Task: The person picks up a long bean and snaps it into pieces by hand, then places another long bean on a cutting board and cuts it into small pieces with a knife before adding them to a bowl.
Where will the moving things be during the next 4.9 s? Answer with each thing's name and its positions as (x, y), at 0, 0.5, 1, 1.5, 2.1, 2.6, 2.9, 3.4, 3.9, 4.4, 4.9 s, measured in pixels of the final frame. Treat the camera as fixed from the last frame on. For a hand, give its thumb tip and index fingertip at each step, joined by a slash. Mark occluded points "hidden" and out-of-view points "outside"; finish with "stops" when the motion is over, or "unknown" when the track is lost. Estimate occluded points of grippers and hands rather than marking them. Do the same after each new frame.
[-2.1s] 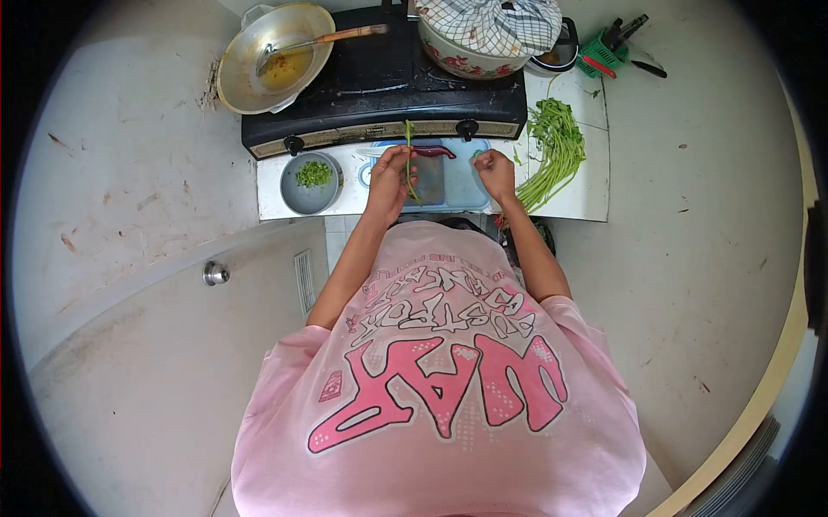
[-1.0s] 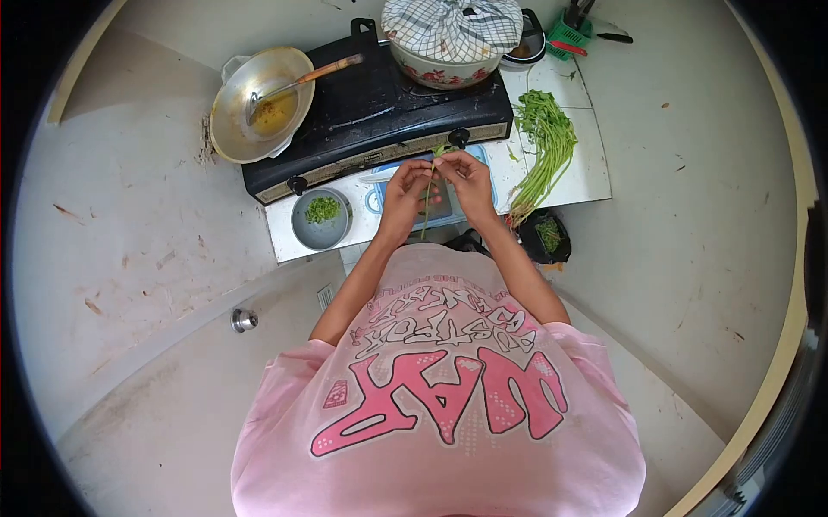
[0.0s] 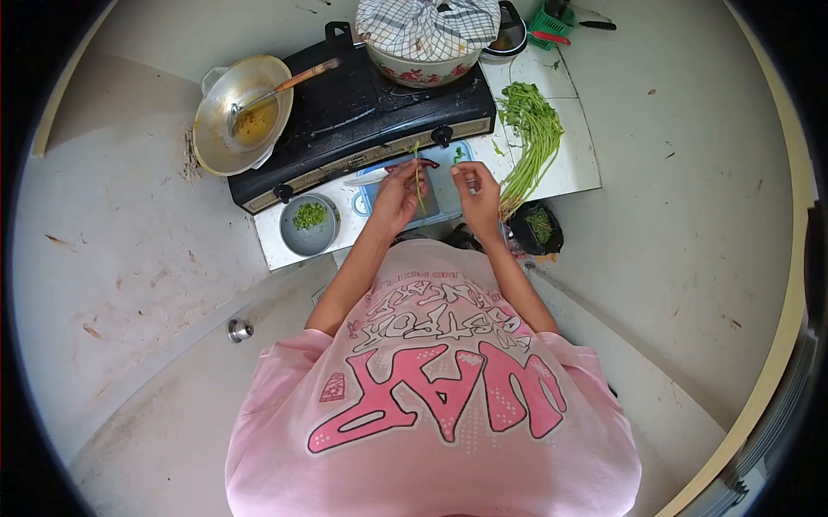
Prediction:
thin green stalk: (418, 181) (398, 184) (405, 187) (417, 183) (427, 186) (411, 182) (409, 186) (418, 187) (436, 194) (410, 187) (382, 188)
left hand: (413, 163)/(419, 162) (391, 167)/(395, 163) (397, 164)/(402, 159) (417, 168)/(419, 164) (421, 169)/(425, 165) (403, 167)/(406, 164) (406, 172)/(405, 167) (420, 173)/(415, 161) (428, 173)/(432, 166) (395, 169)/(396, 158) (355, 178)/(352, 168)
right hand: (455, 171)/(456, 170) (462, 170)/(462, 166) (424, 155)/(421, 141) (429, 162)/(429, 155) (436, 174)/(438, 168) (468, 166)/(467, 162) (462, 166)/(459, 160) (433, 170)/(429, 166) (442, 175)/(440, 172) (459, 171)/(464, 159) (406, 216)/(399, 210)

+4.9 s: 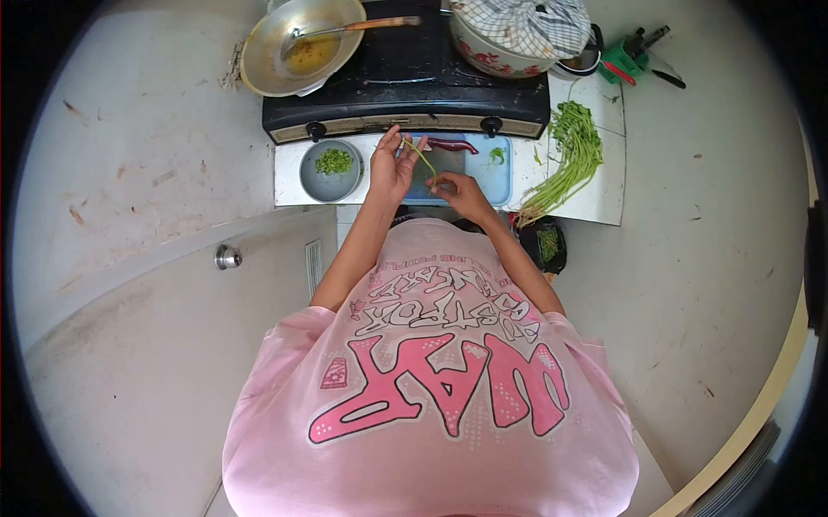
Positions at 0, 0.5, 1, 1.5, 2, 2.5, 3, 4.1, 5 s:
thin green stalk: hidden hidden hidden hidden hidden (579, 89) (579, 87) (596, 126) (526, 154)
left hand: (399, 136)/(398, 126) (376, 160)/(378, 155) (376, 162)/(376, 155) (404, 176)/(406, 169) (475, 179)/(478, 174) (542, 162)/(545, 154) (562, 177)/(568, 169) (577, 120)/(582, 114) (505, 150)/(514, 152)
right hand: (435, 190)/(429, 182) (451, 172)/(449, 167) (444, 175)/(442, 165) (467, 208)/(467, 200) (512, 208)/(513, 202) (564, 158)/(563, 153) (569, 105)/(570, 99) (627, 148)/(600, 135) (528, 156)/(534, 135)

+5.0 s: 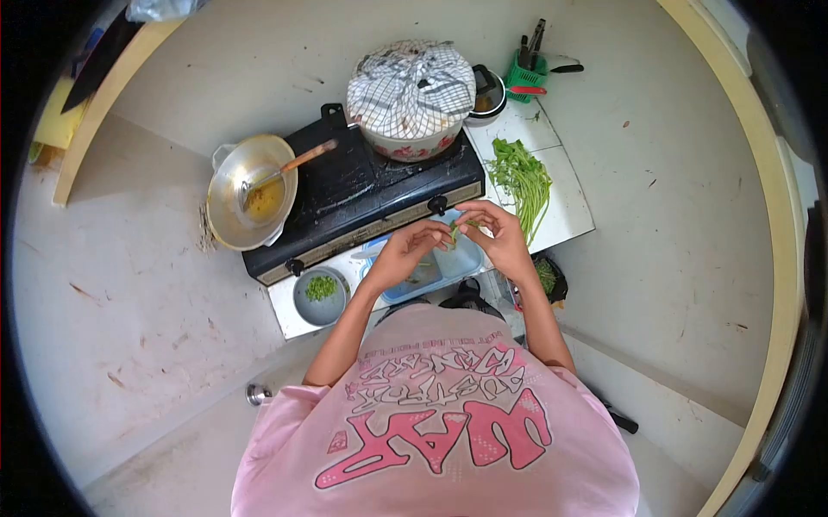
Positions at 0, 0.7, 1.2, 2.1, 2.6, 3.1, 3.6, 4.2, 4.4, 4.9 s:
thin green stalk: (453, 234) (421, 230) (400, 242) (366, 261) (392, 245) (408, 254) (400, 263) (383, 275) (357, 272) (360, 279)
left hand: (440, 234)/(451, 231) (419, 228)/(423, 226) (396, 233)/(401, 231) (363, 253)/(369, 252) (390, 247)/(397, 241) (406, 244)/(410, 240) (391, 249)/(395, 246) (369, 262)/(377, 257) (349, 266)/(353, 261) (346, 269)/(349, 266)
right hand: (462, 230)/(459, 209) (440, 236)/(439, 217) (431, 249)/(432, 232) (431, 261)/(426, 254) (407, 240)/(402, 235) (414, 240)/(415, 234) (402, 252)/(406, 249) (387, 267)/(390, 262) (398, 260)/(400, 258) (420, 276)/(417, 272)

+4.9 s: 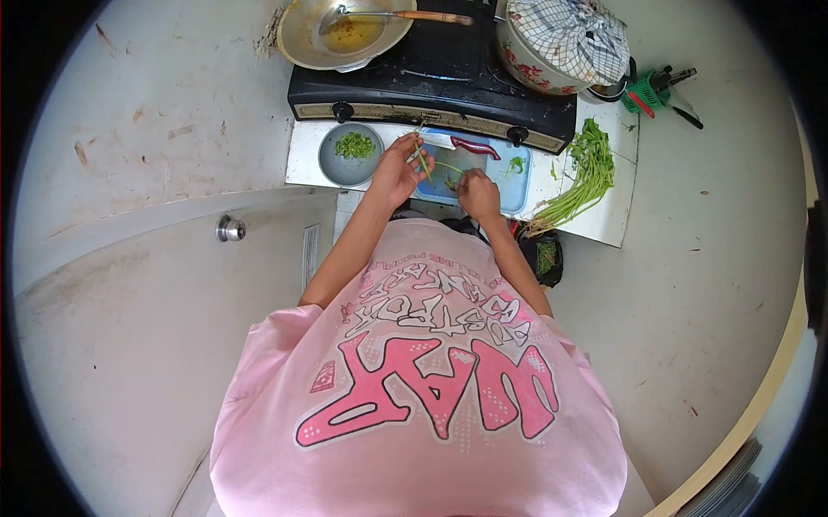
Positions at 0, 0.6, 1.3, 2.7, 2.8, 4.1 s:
thin green stalk: (420, 155) (439, 148) (447, 161) stops
left hand: (413, 137)/(416, 136) (419, 133)/(417, 131) (431, 169)/(436, 154) (444, 187)/(447, 180) (442, 186)/(444, 179) (488, 260)/(490, 258)
right hand: (466, 187)/(465, 182) (465, 178)/(462, 176) (477, 184)/(473, 175) (456, 197)/(458, 183) (450, 195)/(452, 181) (492, 264)/(494, 262)

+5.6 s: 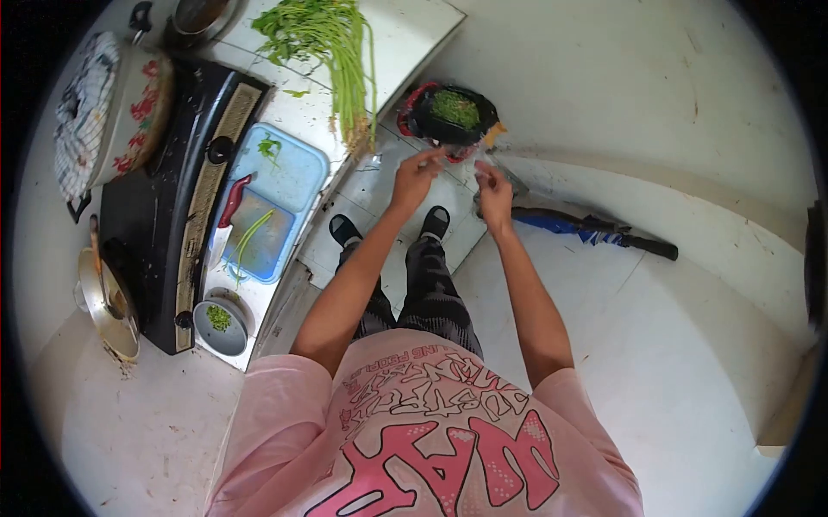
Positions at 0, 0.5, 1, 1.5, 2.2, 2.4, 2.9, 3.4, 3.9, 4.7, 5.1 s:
thin green stalk: (248, 237) (248, 237) (250, 236) (250, 239) (257, 230) (256, 234) (249, 237) (248, 234) (232, 256) stops
kitchen knife with dark red handle: (225, 225) (225, 225) (225, 225) (225, 225) (224, 224) (226, 223) (258, 202) (278, 217) (273, 226) (275, 255) (277, 256)
left hand: (435, 162)/(443, 151) (292, 251)/(300, 243) (228, 276)/(221, 266) (237, 268)/(225, 256) (244, 252)/(232, 238) (245, 254)/(236, 243) (240, 250)/(234, 245) (242, 246)/(235, 243) (227, 261)/(216, 254) (236, 261)/(235, 258) (237, 261)/(237, 256)
right hand: (481, 176)/(480, 165) (358, 252)/(351, 246) (250, 242)/(246, 236) (219, 226)/(207, 219) (225, 225)/(216, 221) (228, 220)/(216, 216) (267, 213)/(251, 200) (288, 238)/(276, 221) (275, 247)/(273, 231) (277, 275)/(279, 261) (278, 276)/(285, 263)

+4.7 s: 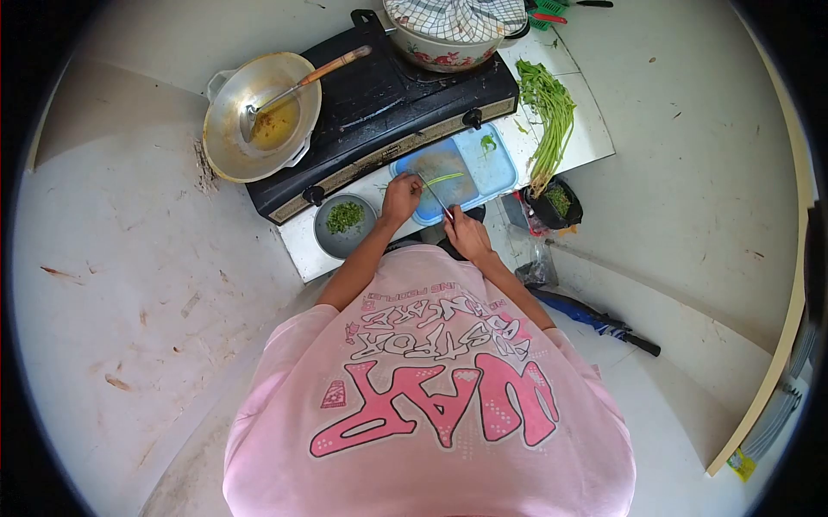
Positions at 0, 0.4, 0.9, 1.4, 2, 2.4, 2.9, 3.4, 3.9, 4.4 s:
thin green stalk: (431, 182) (431, 183) (441, 178) (460, 186) stops
thin green stalk: (431, 180) (431, 180) (437, 172) (447, 170) (444, 171) (450, 172) (444, 171) (434, 169) (427, 172) (427, 172)
kitchen knife with dark red handle: (444, 208) (443, 210) (435, 201) (448, 193) (505, 185) (505, 181) (500, 179) (497, 185) (496, 190) (499, 192)
left hand: (417, 189)/(420, 186) (418, 190)/(421, 187) (418, 190)/(418, 188) (414, 181)/(412, 180) (461, 181)/(461, 178) (446, 179)/(445, 167) (440, 177)/(444, 168) (428, 177)/(429, 167) (457, 196)/(455, 185) (448, 194)/(446, 187)
right hand: (446, 221)/(454, 213) (445, 222)/(455, 218) (434, 210)/(445, 207) (450, 202)/(458, 198) (506, 195)/(510, 191) (506, 190)/(510, 187) (502, 187)/(506, 185) (499, 194)/(503, 190) (499, 199)/(504, 195) (502, 201)/(507, 197)

